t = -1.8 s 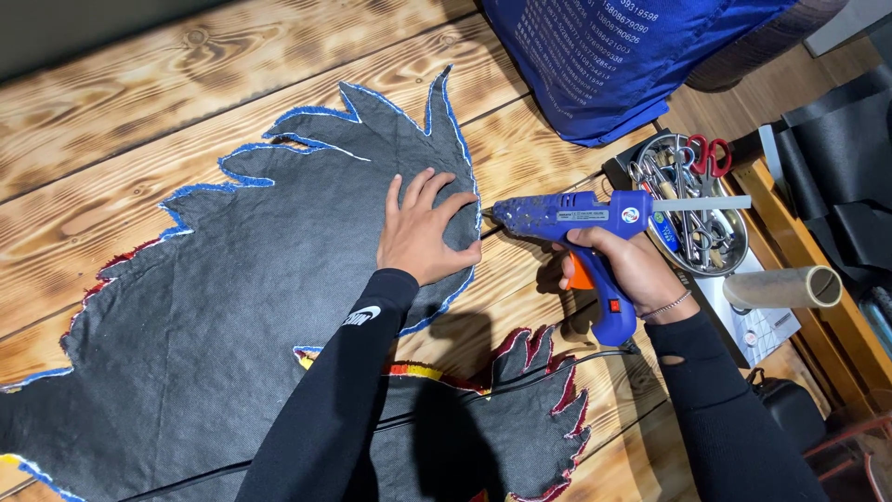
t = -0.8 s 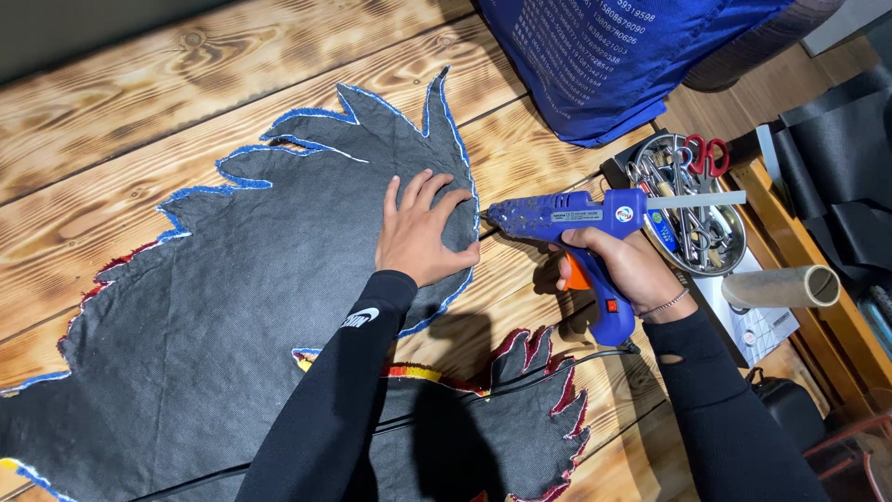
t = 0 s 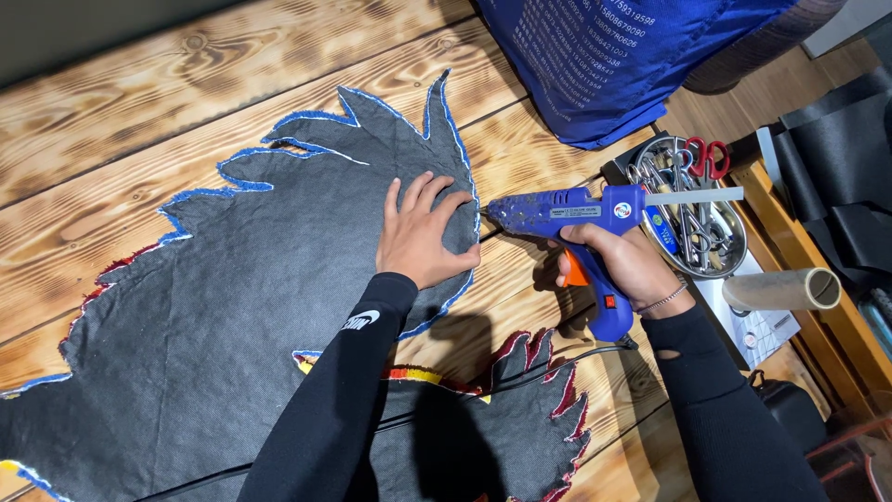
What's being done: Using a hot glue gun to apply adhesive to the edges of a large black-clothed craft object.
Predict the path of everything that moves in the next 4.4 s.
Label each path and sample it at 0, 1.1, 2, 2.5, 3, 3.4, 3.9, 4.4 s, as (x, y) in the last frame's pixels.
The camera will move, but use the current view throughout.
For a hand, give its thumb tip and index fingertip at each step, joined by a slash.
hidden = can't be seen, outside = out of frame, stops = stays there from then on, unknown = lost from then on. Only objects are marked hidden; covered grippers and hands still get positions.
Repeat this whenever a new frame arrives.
blue hot glue gun: (580, 219) (580, 214) (580, 210) (576, 206) (572, 200) stops
right hand: (571, 231)/(558, 239) (572, 226)/(553, 239) (571, 222)/(557, 230) (569, 217)/(553, 232) (563, 210)/(554, 229) (563, 207)/(553, 222) stops

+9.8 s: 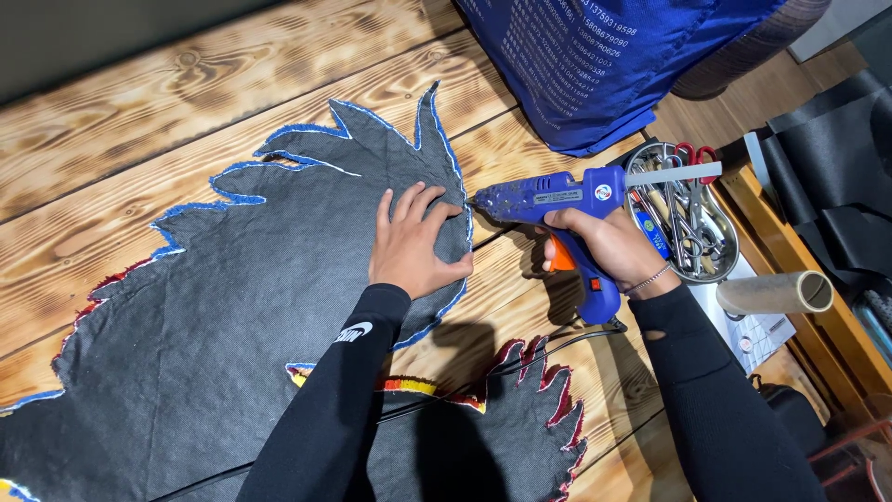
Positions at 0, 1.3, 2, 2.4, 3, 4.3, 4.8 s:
blue hot glue gun: (560, 202) (560, 205) (566, 212) (565, 220) (568, 230) (601, 264) (639, 262)
left hand: (466, 258)/(454, 213) (466, 259)/(454, 212) (466, 259)/(454, 212) (466, 259)/(454, 213) (466, 259)/(454, 212) (436, 232)/(441, 208) (401, 214)/(386, 231)
right hand: (556, 215)/(541, 226) (554, 218)/(541, 230) (560, 225)/(546, 238) (559, 232)/(547, 241) (562, 241)/(553, 256) (608, 271)/(565, 282) (657, 269)/(601, 274)

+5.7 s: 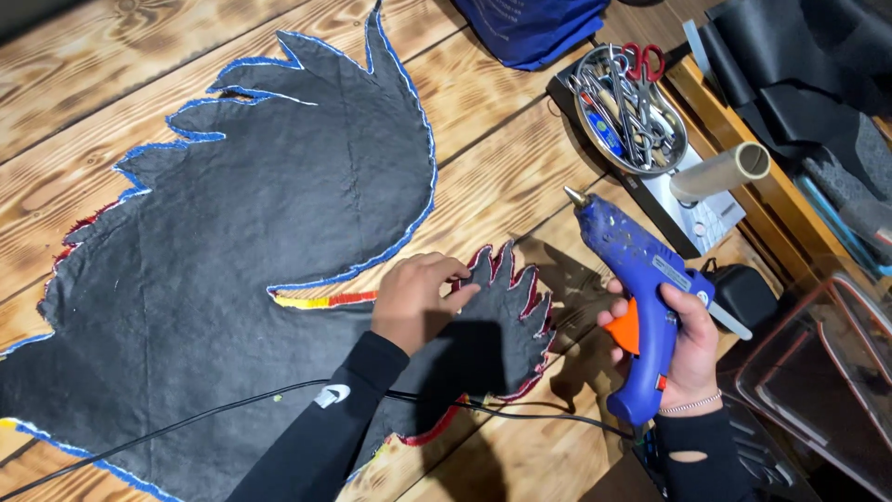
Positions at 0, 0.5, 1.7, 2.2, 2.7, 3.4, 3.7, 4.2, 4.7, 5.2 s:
blue hot glue gun: (648, 273) (646, 320) (584, 303) (586, 302) (590, 306) (586, 304) (584, 306) (592, 304) (585, 306) (584, 305)
left hand: (475, 290)/(462, 277) (506, 328)/(481, 306) (503, 312)/(461, 275) (505, 312)/(461, 275) (504, 312)/(461, 277) (504, 313)/(454, 269) stops
right hand: (671, 287)/(614, 284) (643, 336)/(604, 328) (577, 320)/(565, 321) (577, 319)/(566, 318) (581, 320)/(570, 316) (579, 322)/(568, 318) (579, 325)/(571, 322) (585, 320)/(574, 315) (583, 324)/(572, 323) (578, 323)/(569, 322)

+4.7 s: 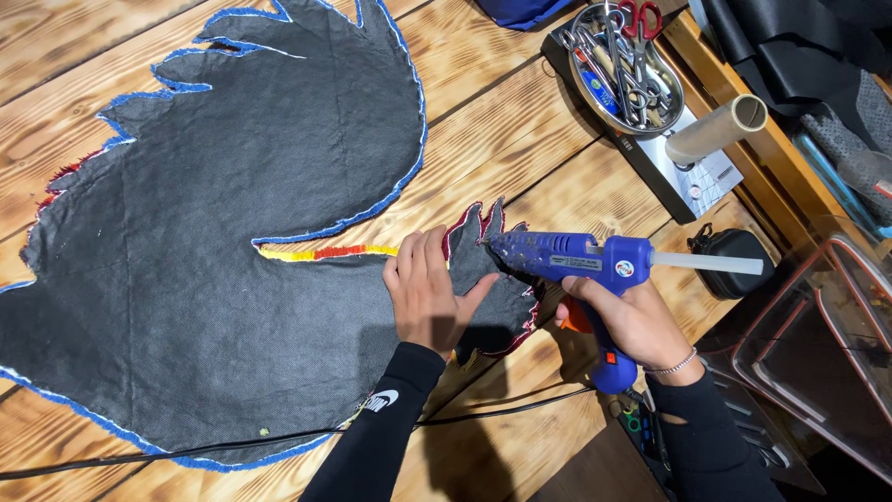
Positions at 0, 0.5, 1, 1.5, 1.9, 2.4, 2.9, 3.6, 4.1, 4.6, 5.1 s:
blue hot glue gun: (578, 266) (577, 266) (584, 263) (578, 266) (582, 267) (582, 267) (612, 264) (631, 261) (620, 263) (565, 274) (550, 276)
left hand: (497, 278)/(441, 231) (498, 275)/(441, 229) (499, 276)/(441, 230) (497, 277)/(441, 230) (497, 277)/(439, 231) (493, 274)/(432, 226) (489, 272)/(431, 225) (478, 253)/(444, 253) (434, 232)/(432, 232) (421, 271)/(403, 269) (424, 288)/(404, 265)
right hand: (575, 284)/(565, 284) (571, 283)/(562, 284) (577, 280)/(569, 279) (571, 285)/(563, 286) (575, 285)/(565, 282) (577, 284)/(566, 284) (604, 280)/(579, 281) (625, 280)/(585, 275) (609, 279)/(574, 277) (558, 292)/(540, 297) (544, 291)/(532, 307)

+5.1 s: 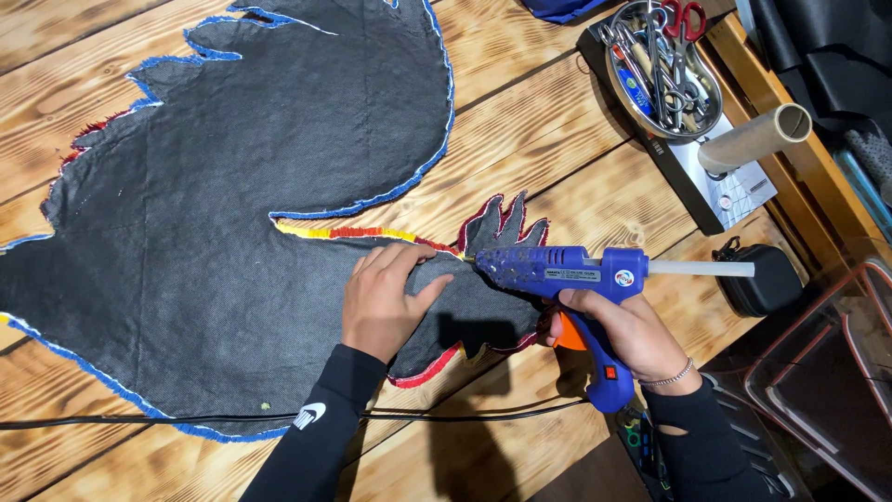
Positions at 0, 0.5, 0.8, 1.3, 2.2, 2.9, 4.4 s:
left hand: (448, 279)/(429, 255) (445, 280)/(430, 268) (454, 288)/(428, 295) (454, 284)/(428, 284) stops

